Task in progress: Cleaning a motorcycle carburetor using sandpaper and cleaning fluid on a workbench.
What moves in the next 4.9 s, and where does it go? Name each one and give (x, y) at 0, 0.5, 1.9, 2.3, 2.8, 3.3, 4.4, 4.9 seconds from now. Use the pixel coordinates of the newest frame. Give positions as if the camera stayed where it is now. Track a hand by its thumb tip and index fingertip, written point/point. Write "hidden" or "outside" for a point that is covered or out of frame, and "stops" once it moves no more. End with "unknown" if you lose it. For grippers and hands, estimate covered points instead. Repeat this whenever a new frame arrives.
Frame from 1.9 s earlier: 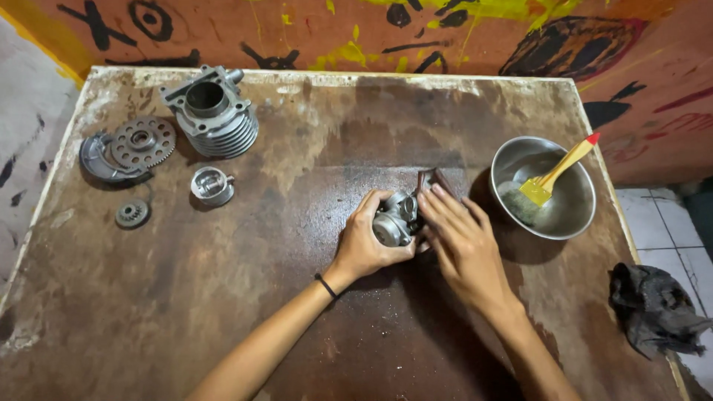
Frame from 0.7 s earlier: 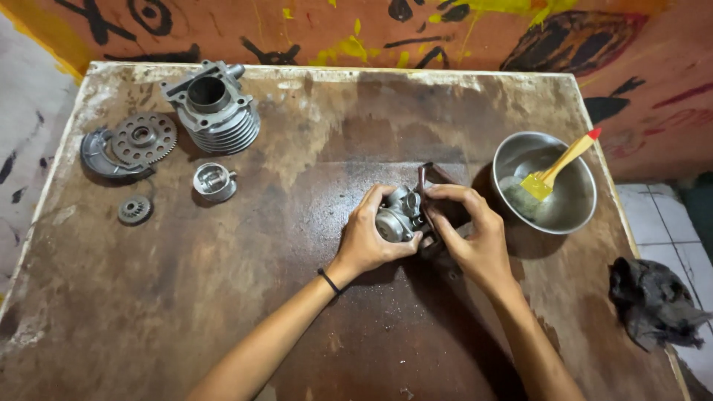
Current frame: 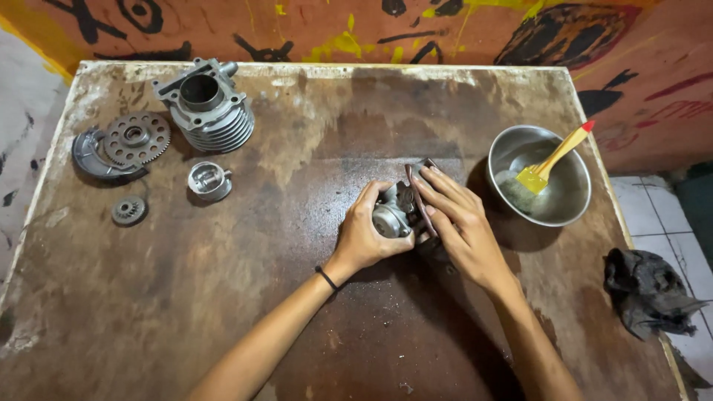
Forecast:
folded dark brown sandpaper: (419, 184) (437, 172) (441, 177) (432, 169) (415, 163) (421, 175) (432, 175) (442, 160)
right hand: (431, 209)/(419, 178) (425, 212)/(417, 177) (425, 222)/(421, 179) (418, 214)/(413, 177) (412, 218)/(403, 179) (418, 221)/(411, 185) (428, 221)/(424, 181) (429, 205)/(422, 170)

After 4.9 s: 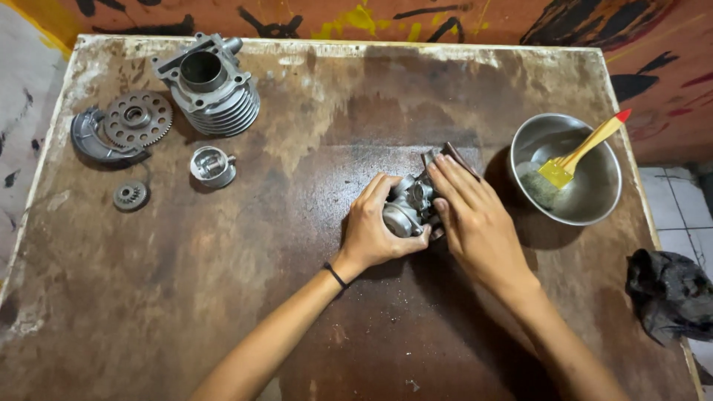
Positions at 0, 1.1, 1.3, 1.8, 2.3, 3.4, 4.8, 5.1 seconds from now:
folded dark brown sandpaper: (455, 157) (430, 166) (438, 181) (447, 178) (448, 203) (450, 194) (456, 164) (459, 180)
right hand: (439, 205)/(432, 168) (416, 214)/(412, 176) (431, 223)/(425, 184) (427, 226)/(425, 184) (424, 240)/(427, 199) (427, 234)/(428, 194) (431, 209)/(432, 170) (436, 223)/(439, 184)

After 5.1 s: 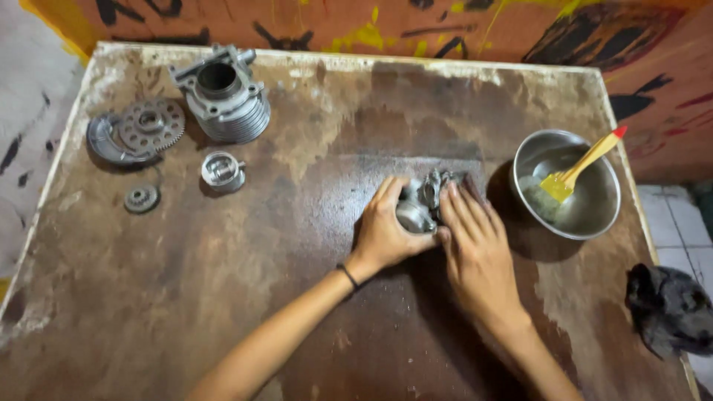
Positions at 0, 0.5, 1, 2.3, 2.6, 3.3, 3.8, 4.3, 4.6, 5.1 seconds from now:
silver metal carburetor: (420, 206) (419, 197) (417, 199) (410, 203) (407, 205) (434, 212) (412, 264) (398, 260) (397, 258) (385, 251)
folded dark brown sandpaper: (467, 186) (471, 160) (454, 159) (443, 161) (444, 173) (495, 190) (457, 222) (443, 231) (431, 210) (432, 238)
left hand: (445, 229)/(414, 186) (438, 223)/(414, 182) (437, 226)/(415, 177) (439, 223)/(415, 181) (432, 216)/(411, 178) (442, 242)/(422, 186) (413, 275)/(408, 217) (401, 281)/(404, 215) (410, 276)/(404, 201) (396, 260)/(369, 210)
right hand: (443, 227)/(447, 190) (447, 206)/(447, 166) (446, 200)/(435, 167) (430, 209)/(420, 171) (427, 219)/(418, 180) (477, 238)/(467, 198) (447, 268)/(439, 231) (436, 278)/(425, 243) (426, 249)/(417, 220) (429, 278)/(422, 242)

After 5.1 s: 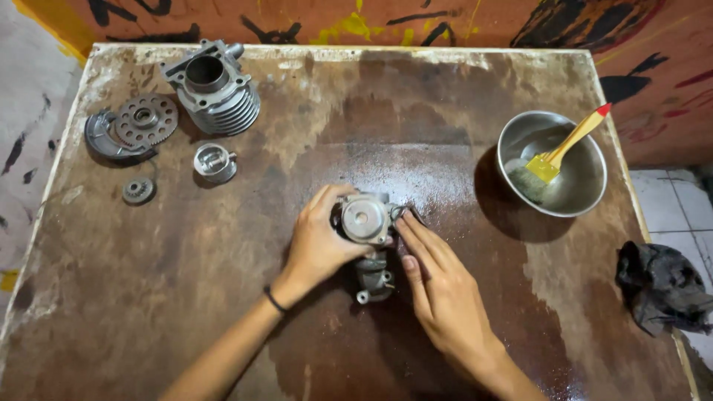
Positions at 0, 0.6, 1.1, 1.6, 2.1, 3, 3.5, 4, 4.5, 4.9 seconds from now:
silver metal carburetor: (368, 232) (368, 221) (380, 221) (381, 224) (382, 228) (381, 221) (382, 224) (382, 228) stops
folded dark brown sandpaper: (410, 216) (410, 192) (415, 194) (421, 213) (413, 211) (411, 193) (418, 214) (414, 203) (420, 203) (421, 208)
left hand: (379, 240)/(352, 192) (393, 252)/(368, 180) (405, 210)/(382, 189) (369, 188)/(378, 188) (374, 193)/(377, 191) (369, 200)/(373, 189) (366, 203)/(369, 191) (368, 210)/(370, 199) (371, 210)/(369, 200) (374, 221)/(371, 196)
right hand: (407, 254)/(401, 221) (400, 238)/(397, 201) (401, 236)/(405, 206) (401, 251)/(404, 218) (410, 234)/(405, 209) (403, 224)/(402, 198) (393, 242)/(401, 210) (398, 229)/(400, 201) (403, 242)/(405, 208) (397, 249)/(407, 211)

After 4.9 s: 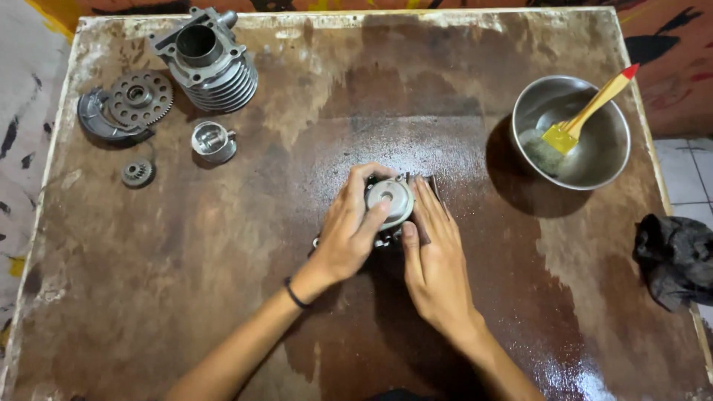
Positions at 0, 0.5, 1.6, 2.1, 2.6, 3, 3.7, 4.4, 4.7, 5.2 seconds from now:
silver metal carburetor: (389, 209) (385, 214) (387, 216) (387, 214) (388, 218) (393, 224) stops
folded dark brown sandpaper: (430, 185) (435, 205) (434, 197) (428, 178) (435, 200) (435, 202) (432, 202) (433, 194) (426, 178) (437, 198)
left hand: (382, 200)/(377, 173) (395, 251)/(387, 175) (399, 254)/(388, 179) (398, 259)/(390, 180) stops
right hand: (406, 228)/(415, 188) (407, 242)/(416, 200) (424, 233)/(416, 201) (417, 226)/(408, 191) (424, 245)/(414, 208) (434, 234)/(419, 203) (430, 235)/(418, 205) (423, 237)/(415, 199) (421, 220)/(413, 187) (431, 239)/(419, 203)

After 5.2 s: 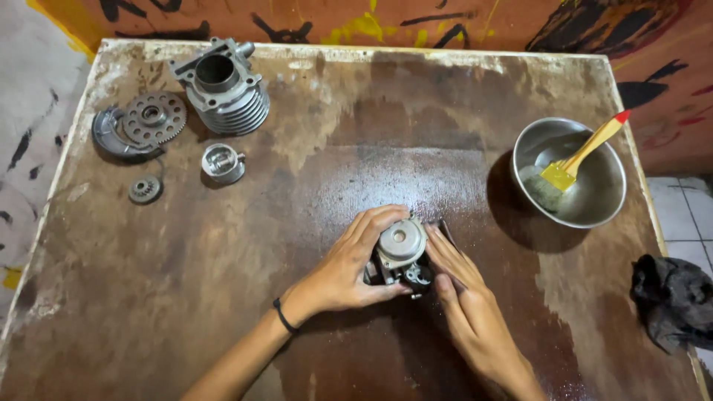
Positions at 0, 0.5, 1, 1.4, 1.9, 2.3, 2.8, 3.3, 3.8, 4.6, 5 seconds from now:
silver metal carburetor: (400, 252) (384, 227) (391, 229) (393, 227) (393, 223) (398, 219) (401, 206) stops
folded dark brown sandpaper: (443, 232) (465, 257) (443, 218) (433, 216) (427, 217) (440, 216) (438, 197) (443, 178) (449, 188) (443, 195) (448, 187)
left hand: (405, 289)/(403, 212) (379, 250)/(404, 183) (378, 260)/(406, 185) (408, 261)/(389, 179) (418, 264)/(391, 179) (420, 266)/(396, 169) (423, 219)/(416, 140) (433, 182)/(417, 156) (432, 179)/(415, 159) (448, 208)/(419, 160) (443, 206)/(426, 161)
right hand: (436, 272)/(425, 235) (506, 281)/(479, 263) (419, 261)/(422, 217) (422, 231)/(419, 209) (411, 258)/(414, 221) (415, 259)/(424, 219) (414, 234)/(429, 185) (433, 232)/(436, 186) (434, 230)/(435, 190) (439, 241)/(438, 208) (433, 244)/(434, 210)

